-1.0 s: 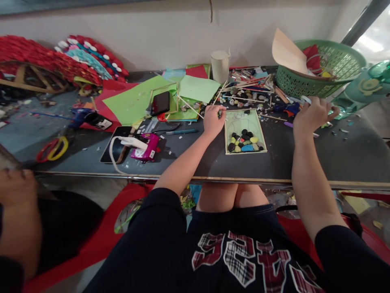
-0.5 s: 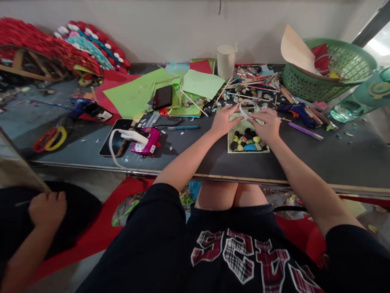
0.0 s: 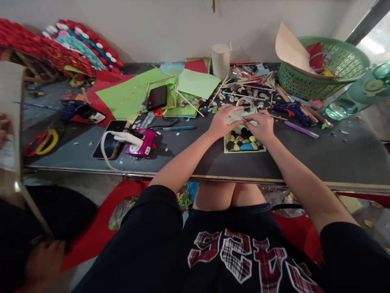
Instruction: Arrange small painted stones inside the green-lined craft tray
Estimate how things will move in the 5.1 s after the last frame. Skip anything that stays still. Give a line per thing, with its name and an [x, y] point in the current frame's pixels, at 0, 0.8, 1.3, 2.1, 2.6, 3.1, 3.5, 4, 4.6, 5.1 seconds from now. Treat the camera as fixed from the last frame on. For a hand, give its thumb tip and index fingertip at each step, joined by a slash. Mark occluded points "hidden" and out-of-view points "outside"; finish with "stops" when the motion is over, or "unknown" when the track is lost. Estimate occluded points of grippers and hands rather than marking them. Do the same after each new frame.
thin white tape roll: [246, 105] [247, 105] [249, 107] [251, 107] [250, 108] [251, 110] [252, 110] [319, 98] [318, 113] [318, 113]
left hand: [242, 121]/[243, 108] [240, 117]/[238, 105] [241, 119]/[242, 114] [244, 117]/[242, 113] [244, 113]/[241, 111] [245, 118]/[244, 115] [247, 120]/[246, 115] [235, 107]/[234, 109] [236, 109]/[232, 101] [231, 104]/[231, 102]
right hand: [240, 120]/[242, 120] [243, 121]/[238, 119] [243, 120]/[239, 121] [240, 115]/[239, 118] [241, 115]/[239, 119] [242, 116]/[240, 120] [245, 115]/[245, 123] [306, 106]/[306, 96] [251, 112]/[248, 108] [242, 100]/[243, 103]

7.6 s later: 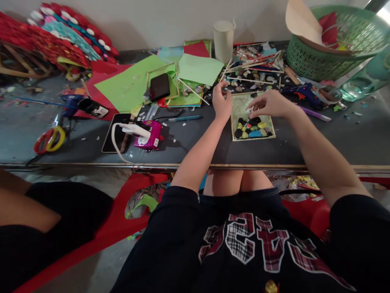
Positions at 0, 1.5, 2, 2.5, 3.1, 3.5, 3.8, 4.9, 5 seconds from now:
small pale gray stone: [249, 112] [244, 117] [244, 116] [246, 118] [246, 119] [246, 118] [247, 106] hidden hidden
left hand: [231, 85]/[228, 83] [232, 85]/[227, 86] [231, 85]/[226, 84] [231, 85]/[225, 85] [231, 87]/[226, 85] [232, 85]/[227, 85] [232, 85]/[227, 86] [228, 88]/[220, 93] [228, 87]/[220, 93]
right hand: [246, 118]/[245, 111] [245, 118]/[242, 116] [243, 117]/[240, 116] [244, 115]/[243, 117] [245, 115]/[239, 118] [246, 117]/[241, 117] [247, 109]/[245, 108] [240, 90]/[241, 90] [239, 88]/[240, 88]

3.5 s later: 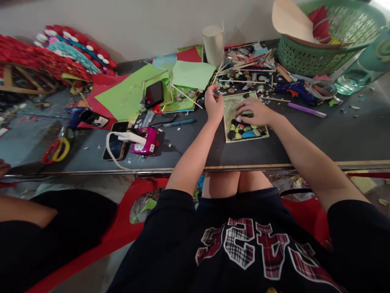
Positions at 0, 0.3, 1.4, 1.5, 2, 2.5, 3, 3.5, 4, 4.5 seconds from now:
small pale gray stone: [239, 119] [239, 107] hidden hidden hidden hidden hidden hidden hidden hidden
left hand: [223, 87]/[219, 88] [223, 87]/[219, 88] [220, 90]/[212, 96] [220, 89]/[212, 96] [224, 88]/[220, 94] stops
right hand: [239, 118]/[235, 118] [239, 110]/[238, 109] [232, 91]/[234, 91] [231, 90]/[232, 89] [225, 80]/[228, 84] [224, 81]/[226, 88] [225, 82]/[227, 88] [223, 83]/[226, 85] [223, 92]/[224, 91] [226, 95]/[226, 94]

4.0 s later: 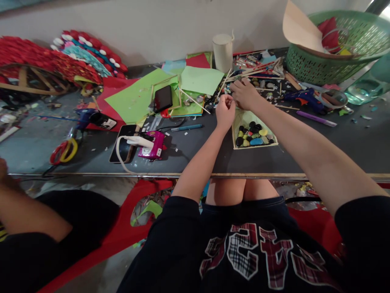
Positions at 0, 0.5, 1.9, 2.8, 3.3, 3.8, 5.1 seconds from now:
flat gray stone: hidden hidden hidden hidden hidden [265, 85] [252, 107]
left hand: [236, 95]/[232, 100] [235, 96]/[230, 101] [238, 94]/[230, 99] [240, 96]/[230, 99] [239, 97]/[230, 98] [238, 96]/[230, 98] [251, 111]/[250, 102]
right hand: [231, 98]/[231, 97] [234, 101]/[233, 100] [241, 92]/[240, 96] [262, 80]/[257, 77] [269, 88]/[263, 81] [264, 87]/[265, 82] [249, 111]/[249, 105]

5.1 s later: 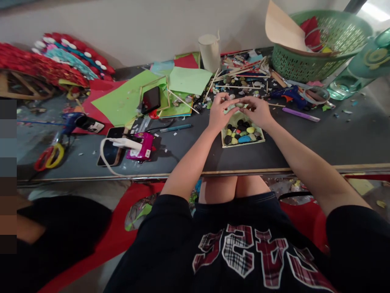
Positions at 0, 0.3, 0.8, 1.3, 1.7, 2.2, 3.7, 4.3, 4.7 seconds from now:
left hand: [238, 109]/[238, 100] [238, 110]/[236, 101] [237, 106]/[237, 101] [224, 98]/[222, 95] [237, 106]/[236, 98] [239, 107]/[234, 102] [236, 106]/[235, 99] [235, 106]/[234, 103] [235, 105]/[235, 104]
right hand: [237, 109]/[238, 103] [236, 109]/[238, 94] [237, 106]/[239, 104] [237, 110]/[239, 103] [240, 109]/[240, 103] [236, 109]/[238, 95] [239, 105]/[242, 100] [236, 109]/[243, 104] [238, 107]/[242, 105]

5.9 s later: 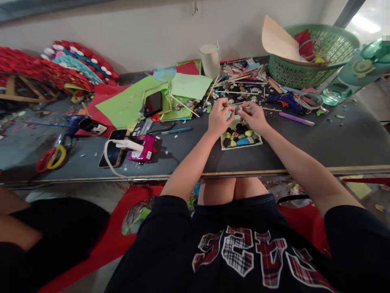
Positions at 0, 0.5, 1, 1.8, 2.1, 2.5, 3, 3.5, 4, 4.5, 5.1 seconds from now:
left hand: [236, 111]/[232, 112] [237, 111]/[234, 110] [231, 107]/[231, 102] [236, 112]/[232, 109] [238, 113]/[233, 111] [238, 114]/[233, 109] [227, 104]/[226, 99] [229, 108]/[224, 103] [234, 110]/[233, 107] stops
right hand: [237, 112]/[241, 110] [236, 111]/[237, 108] [241, 107]/[241, 105] [236, 111]/[237, 108] [236, 115]/[236, 109] [236, 115]/[236, 110] [238, 111]/[238, 106] [238, 113]/[237, 107] [234, 114]/[235, 113] [239, 105]/[239, 108] [257, 94]/[256, 97]

